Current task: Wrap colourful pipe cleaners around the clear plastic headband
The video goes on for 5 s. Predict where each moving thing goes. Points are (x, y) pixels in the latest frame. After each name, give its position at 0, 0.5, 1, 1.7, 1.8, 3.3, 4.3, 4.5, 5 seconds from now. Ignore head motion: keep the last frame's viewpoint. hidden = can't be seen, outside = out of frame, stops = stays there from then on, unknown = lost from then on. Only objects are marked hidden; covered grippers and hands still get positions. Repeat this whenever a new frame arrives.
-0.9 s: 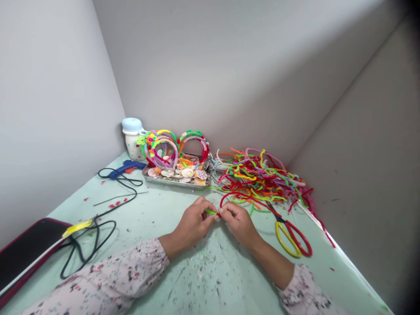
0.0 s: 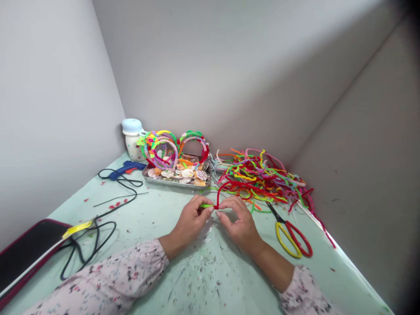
red pipe cleaner: (221, 186) (221, 187) (221, 187) (222, 188) (222, 189) (228, 195) stops

